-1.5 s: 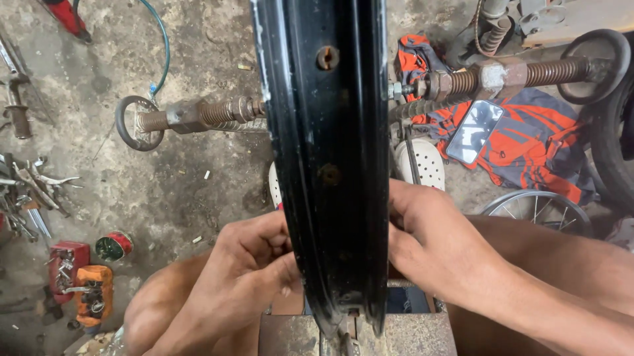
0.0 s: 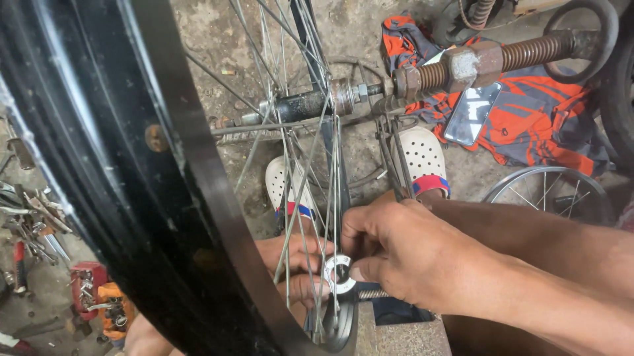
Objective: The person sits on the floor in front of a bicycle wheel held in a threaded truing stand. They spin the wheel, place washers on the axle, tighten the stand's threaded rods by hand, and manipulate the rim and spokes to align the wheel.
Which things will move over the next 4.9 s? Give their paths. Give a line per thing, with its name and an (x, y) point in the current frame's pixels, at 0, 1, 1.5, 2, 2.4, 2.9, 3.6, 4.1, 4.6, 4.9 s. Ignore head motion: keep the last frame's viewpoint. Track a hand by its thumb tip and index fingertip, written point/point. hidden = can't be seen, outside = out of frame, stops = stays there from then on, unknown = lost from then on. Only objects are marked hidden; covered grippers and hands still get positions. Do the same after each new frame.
round silver spoke wrench: (339, 274) (346, 264) (350, 259) (344, 261) (339, 262) (343, 267) hidden hidden hidden hidden
left hand: (317, 285)/(334, 247) (324, 270)/(321, 257) (337, 275)/(331, 260) (335, 265)/(335, 265) (331, 263)/(324, 270) (336, 269)/(329, 271) (347, 267)/(343, 263) (343, 264)/(339, 265) (347, 276)/(342, 274) (349, 272)/(338, 273)
right hand: (356, 274)/(358, 257) (349, 264)/(356, 254) (352, 254)/(354, 246) (352, 252)/(359, 253) (366, 228)/(368, 240) (360, 284)/(371, 286) (356, 263)/(355, 246) (360, 262)/(355, 245) (352, 265)/(362, 257) (356, 259)/(355, 248)

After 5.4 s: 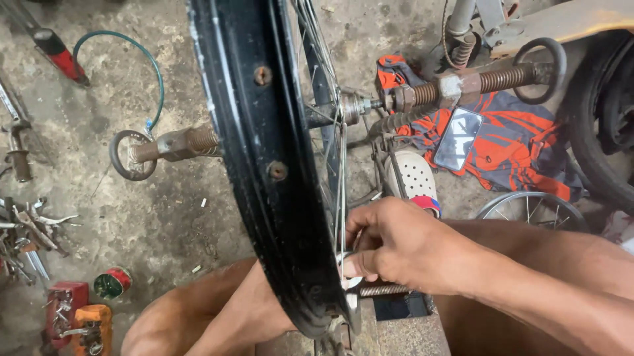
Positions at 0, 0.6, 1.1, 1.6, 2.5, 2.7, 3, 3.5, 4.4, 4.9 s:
black spoked bicycle wheel: (282, 148) (318, 144) (362, 135) (291, 141) (243, 153) (243, 154) (272, 149) (377, 144) (378, 148) (366, 160)
round silver spoke wrench: (348, 270) (338, 259) (330, 252) (330, 261) (331, 275) (329, 278) (338, 271) (342, 267) (342, 265) (333, 266)
left hand: (353, 268)/(346, 267) (350, 269)/(361, 259) (326, 251)/(332, 235) (322, 268)/(326, 257) (322, 271)/(323, 260) (320, 278)/(329, 260) (316, 257)/(327, 243) (340, 270)/(342, 264) (345, 270)/(336, 266) (335, 265)/(319, 269)
right hand: (343, 268)/(353, 259) (348, 245)/(332, 205) (355, 231)/(355, 229) (347, 222)/(352, 226) (346, 227)/(353, 224) (347, 228)/(352, 223) (344, 228)/(348, 227) (344, 238)/(346, 235) (343, 215)/(335, 240) (332, 242)/(325, 248)

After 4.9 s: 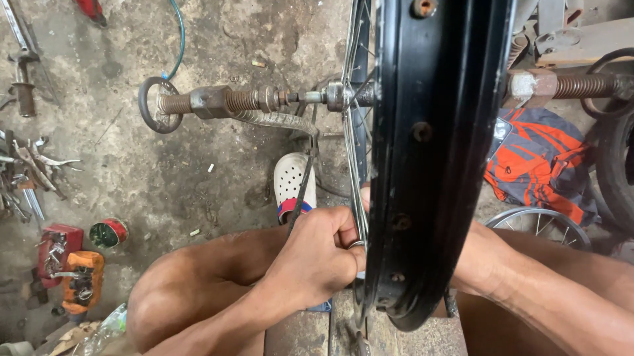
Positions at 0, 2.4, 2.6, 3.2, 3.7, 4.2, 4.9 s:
black spoked bicycle wheel: (426, 143) (288, 121) (314, 135) (449, 141) (457, 141) (458, 138) (446, 124)
round silver spoke wrench: (358, 253) hidden hidden (367, 259) (366, 264) (366, 261) (356, 255)
right hand: (368, 228)/(357, 233) (379, 191)/(377, 147) (374, 194)/(380, 150) (379, 196)/(397, 178) (388, 190)/(384, 159) (388, 186)/(387, 160) (384, 192)/(383, 202)

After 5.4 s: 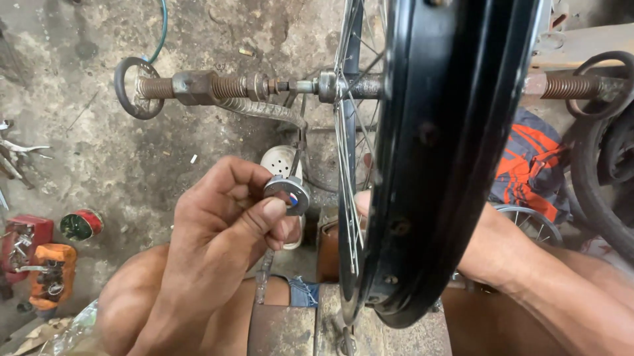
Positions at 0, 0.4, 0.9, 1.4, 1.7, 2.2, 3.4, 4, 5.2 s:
black spoked bicycle wheel: (431, 143) (432, 148) hidden (421, 147) (419, 221) hidden (431, 214) (388, 154) (440, 275)
round silver spoke wrench: (286, 196) (287, 197) (285, 196) (265, 186) (253, 184) (171, 158) (111, 150) (119, 152) (113, 145)
left hand: (277, 201)/(277, 191) (277, 206)/(276, 195) (271, 205)/(271, 192) (256, 196)/(255, 182) (242, 193)/(239, 180) (165, 178)/(158, 170) (83, 145)/(88, 136) (94, 147)/(97, 136) (89, 142)/(87, 120)
right hand: (370, 211)/(367, 198) (374, 220)/(386, 219) (432, 264)/(447, 218) (434, 280)/(405, 257) (474, 173)/(468, 121) (467, 52)/outside (444, 100)/outside (465, 187)/(410, 174) (420, 203)/(420, 108)

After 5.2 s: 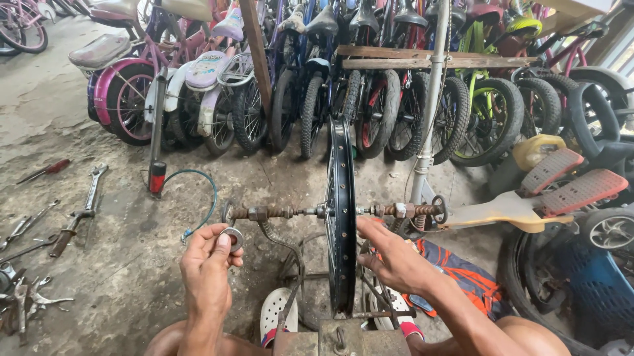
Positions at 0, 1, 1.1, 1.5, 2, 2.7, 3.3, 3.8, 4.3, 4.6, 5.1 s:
black spoked bicycle wheel: (341, 213) (333, 215) (333, 215) (333, 215) (333, 215) (333, 215) (333, 215) (333, 211) (334, 207) (351, 221) (337, 210)
round silver spoke wrench: (231, 239) (219, 250) (220, 251) (257, 268) (301, 287) (326, 325) (305, 280) (273, 235) (272, 245) stops
left hand: (224, 236)/(225, 229) (213, 245)/(214, 238) (212, 245)/(215, 238) (277, 287)/(278, 289) (305, 289)/(309, 288) (332, 314)/(326, 322) (309, 274)/(306, 277) (273, 232)/(275, 228) (269, 240)/(271, 236) stops
right hand: (361, 259)/(351, 218) (389, 312)/(399, 309) (391, 312)/(389, 304) outside/(361, 332) outside/(349, 351) outside outside unknown

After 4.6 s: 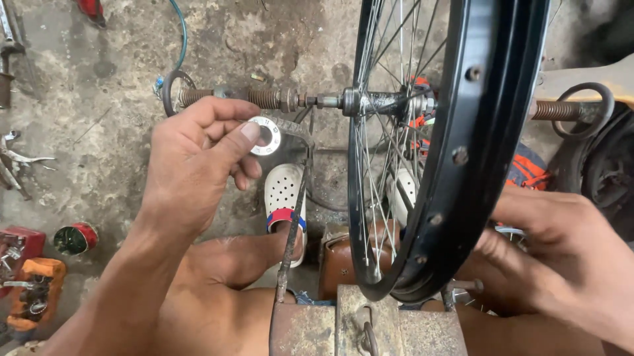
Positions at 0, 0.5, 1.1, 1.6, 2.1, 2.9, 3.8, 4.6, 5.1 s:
black spoked bicycle wheel: (446, 133) (445, 130) (440, 128) (404, 75) (404, 86) (397, 83) (407, 82) hidden hidden
round silver spoke wrench: (263, 135) (264, 136) (265, 133) (253, 86) (199, 46) (196, 50) (193, 59) hidden hidden
left hand: (255, 129)/(258, 116) (258, 130)/(262, 119) (257, 125)/(261, 113) (245, 74)/(246, 54) (190, 37)/(189, 21) (187, 42)/(182, 25) (182, 32)/(193, 32) (241, 103)/(252, 96) (234, 107)/(251, 100)
right hand: (462, 243)/(450, 231) (436, 305)/(425, 294) (529, 212)/(490, 162) outside (519, 42)/(417, 64) (418, 152)/(418, 137) (405, 157)/(404, 136) unknown

